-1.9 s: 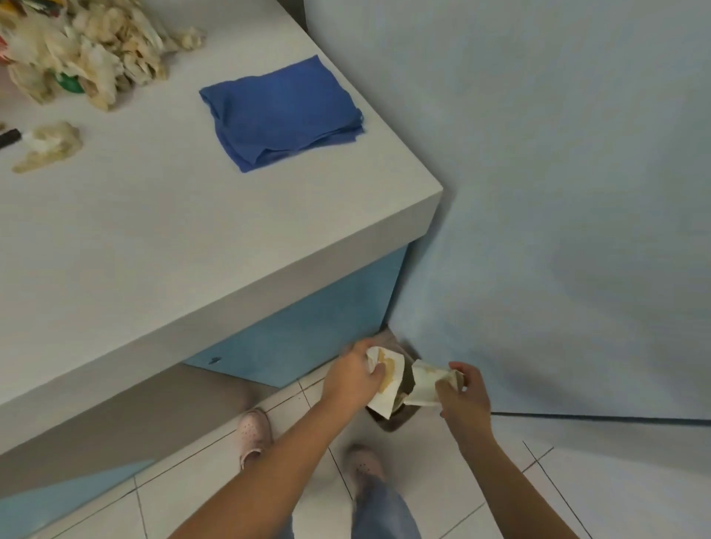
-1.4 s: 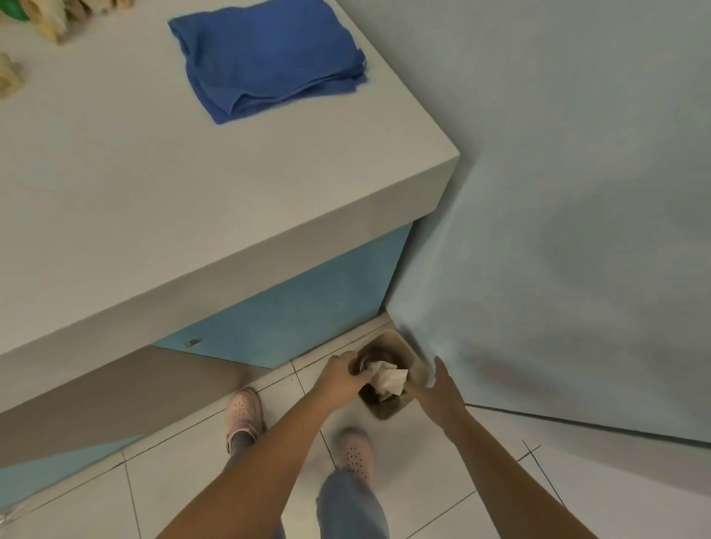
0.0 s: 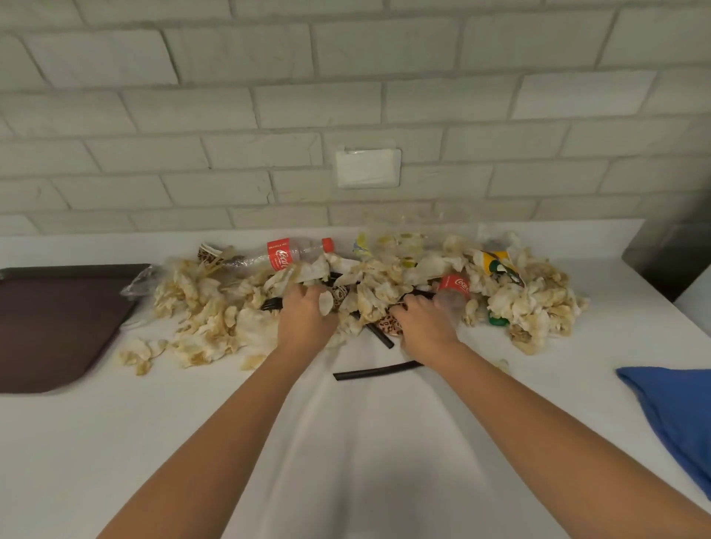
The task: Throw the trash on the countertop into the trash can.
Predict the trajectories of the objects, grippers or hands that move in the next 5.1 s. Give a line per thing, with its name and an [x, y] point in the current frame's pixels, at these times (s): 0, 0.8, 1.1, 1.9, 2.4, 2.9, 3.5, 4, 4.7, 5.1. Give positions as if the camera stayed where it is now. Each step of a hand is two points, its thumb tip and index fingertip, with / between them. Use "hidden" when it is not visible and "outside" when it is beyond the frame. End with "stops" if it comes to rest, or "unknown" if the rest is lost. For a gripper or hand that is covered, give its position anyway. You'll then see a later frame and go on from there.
leopard-print paper cup: [337, 296] [362, 267] [524, 360] outside outside hidden hidden hidden hidden hidden
leopard-print paper cup: [391, 325] [433, 291] [594, 361] outside outside hidden hidden hidden hidden hidden
green-patterned white paper cup: [391, 247] [391, 247] [391, 247] [391, 247] [391, 247] [391, 247] [391, 247] [401, 240] [400, 226] [541, 295]
red and yellow paper cup: [500, 267] [500, 267] [500, 267] [500, 267] [500, 267] [500, 267] [494, 266] [487, 276] [534, 251] [650, 363]
left hand: [334, 314]/[322, 287] [366, 270]/[358, 256] [537, 341]/[528, 327] outside outside outside [394, 288]/[402, 285] [392, 220]/[401, 226] [401, 215]/[386, 223] [546, 273]/[541, 280]
right hand: [408, 335]/[395, 310] [437, 295]/[438, 288] [606, 373]/[603, 367] outside outside outside [497, 276]/[502, 250] [476, 280]/[483, 260] [529, 251]/[539, 237] [680, 357]/[691, 342]

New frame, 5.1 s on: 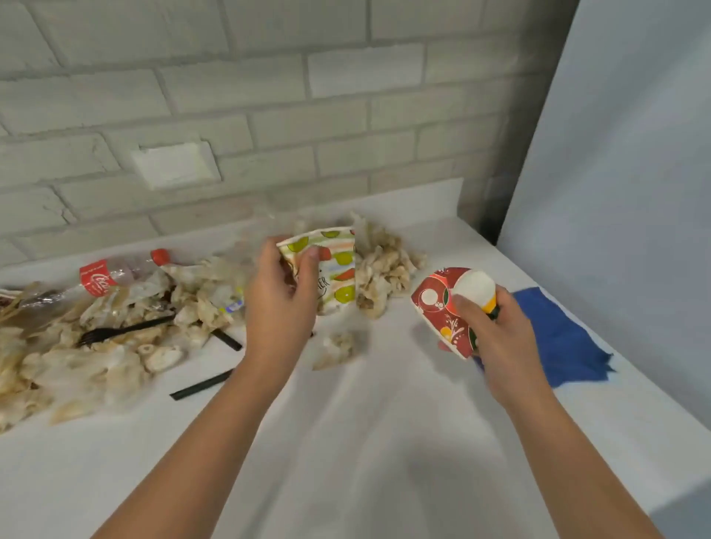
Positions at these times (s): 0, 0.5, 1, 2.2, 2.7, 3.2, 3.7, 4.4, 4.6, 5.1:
green-patterned white paper cup: [324, 267] outside outside hidden hidden hidden hidden hidden hidden hidden
red and yellow paper cup: [453, 306] outside outside hidden hidden hidden hidden hidden hidden hidden
flattened cream paper cup: hidden hidden hidden hidden hidden [245, 243] [303, 287] outside outside outside
left hand: [313, 244]/[311, 252] outside outside [188, 333]/[187, 319] [181, 284]/[191, 258] [203, 259]/[204, 247] [189, 257]/[183, 255] [567, 500]/[549, 496] outside outside
right hand: [453, 295]/[465, 280] outside outside [285, 285]/[277, 281] [285, 268]/[266, 255] [280, 247]/[263, 234] [300, 265]/[300, 233] [613, 480]/[599, 469] outside outside

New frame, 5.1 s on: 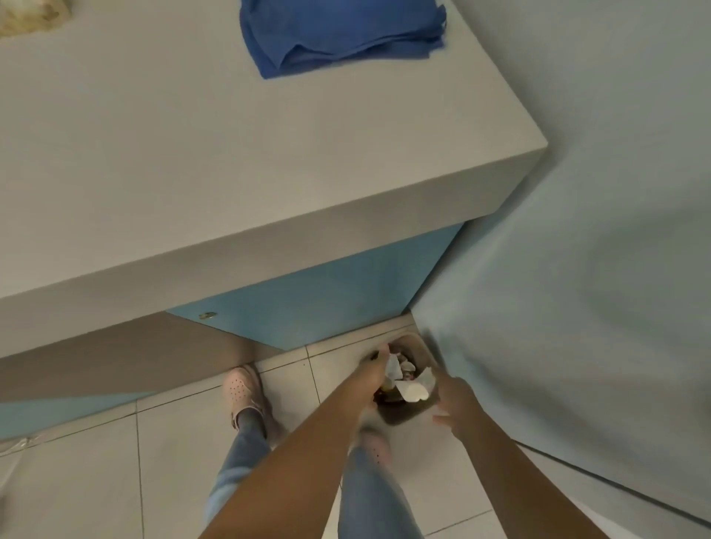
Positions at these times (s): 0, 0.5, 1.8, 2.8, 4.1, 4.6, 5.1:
flattened cream paper cup: [417, 387] [388, 411] hidden hidden hidden hidden hidden
left hand: [388, 340]/[381, 368] [318, 304]/[329, 307] outside outside outside outside outside
right hand: [433, 369]/[433, 377] [391, 292]/[370, 301] outside outside outside outside outside

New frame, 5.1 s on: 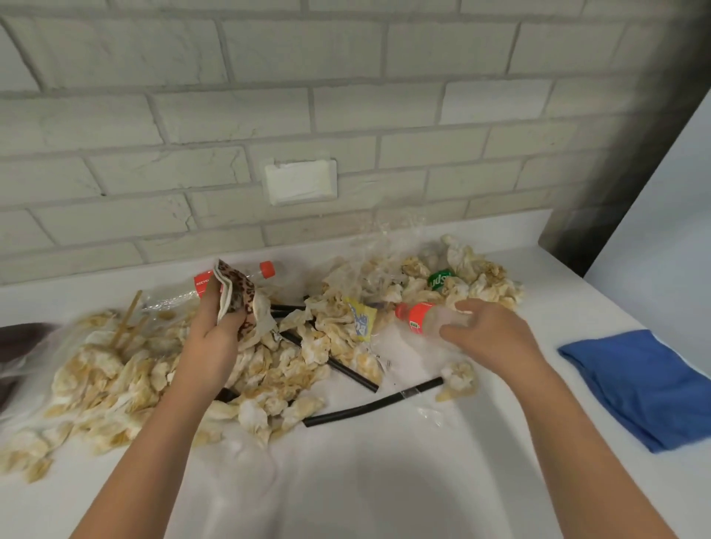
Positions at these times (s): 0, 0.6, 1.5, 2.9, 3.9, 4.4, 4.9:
leopard-print paper cup: [233, 295] [568, 485] outside hidden hidden hidden hidden
small Coca-Cola bottle: [433, 320] outside outside hidden hidden hidden outside
Coca-Cola bottle: [200, 287] [200, 287] [200, 287] [200, 287] [210, 289] [349, 290] outside
Sprite bottle: [442, 278] [442, 278] [442, 278] [442, 278] [438, 263] [575, 255] outside
left hand: [245, 303]/[227, 262] [620, 497]/[593, 451] outside [484, 439]/[498, 438] [218, 307]/[193, 276] [396, 320]/[340, 277] outside
right hand: [439, 325]/[451, 302] outside outside [527, 357]/[524, 331] [422, 263]/[446, 249] [527, 252]/[544, 223] outside

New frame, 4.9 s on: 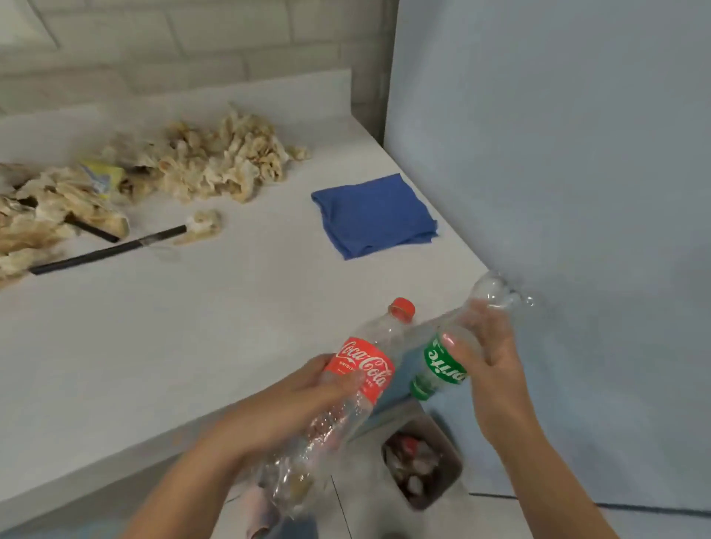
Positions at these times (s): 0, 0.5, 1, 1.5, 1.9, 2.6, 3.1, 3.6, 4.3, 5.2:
Coca-Cola bottle: [347, 395] [407, 483] [402, 453] stops
Sprite bottle: [461, 339] [473, 454] [429, 460] stops
leopard-print paper cup: hidden hidden hidden hidden hidden hidden hidden [225, 102] [227, 110] [242, 106]
wad of stained tissues: hidden hidden hidden hidden hidden [185, 161] [197, 159] [176, 149] [225, 180] [169, 160]
clump of crumpled tissues: hidden hidden hidden hidden [252, 160] [252, 160] [254, 161] [256, 165] [281, 184] [281, 184]
left hand: [364, 377]/[361, 357] [423, 480]/[417, 488] [395, 434]/[364, 428] [403, 414]/[407, 406] [201, 323]/[218, 319] [255, 168]/[242, 143] [193, 179]/[199, 137] [195, 156]/[187, 157] [243, 196]/[225, 168] [169, 159]/[153, 146]
right hand: [437, 344]/[461, 305] [457, 462]/[473, 443] [424, 475]/[443, 451] [421, 403]/[424, 397] [271, 289]/[268, 272] [256, 121]/[251, 116] [246, 158]/[256, 135] [244, 150]/[259, 138] [224, 128]/[231, 112] [239, 114]/[246, 93]

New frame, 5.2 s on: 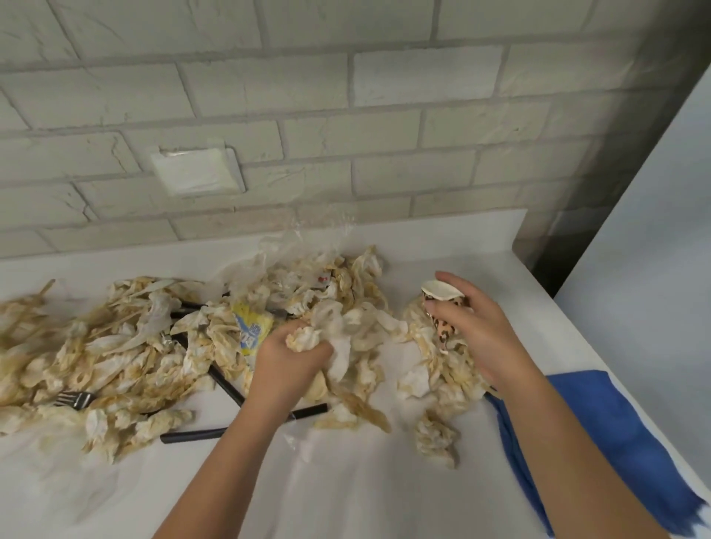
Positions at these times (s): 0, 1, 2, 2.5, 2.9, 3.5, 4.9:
leopard-print paper cup: [442, 309] [389, 522] outside outside outside hidden hidden
wad of stained tissues: [333, 350] [348, 518] outside outside outside outside hidden
clump of crumpled tissues: [442, 372] [442, 372] [442, 372] hidden hidden hidden [432, 349]
left hand: [331, 340]/[316, 322] outside/[340, 522] outside outside outside outside [414, 386]/[416, 373]
right hand: [425, 302]/[433, 270] [375, 528]/[385, 473] outside outside outside outside [441, 366]/[434, 349]

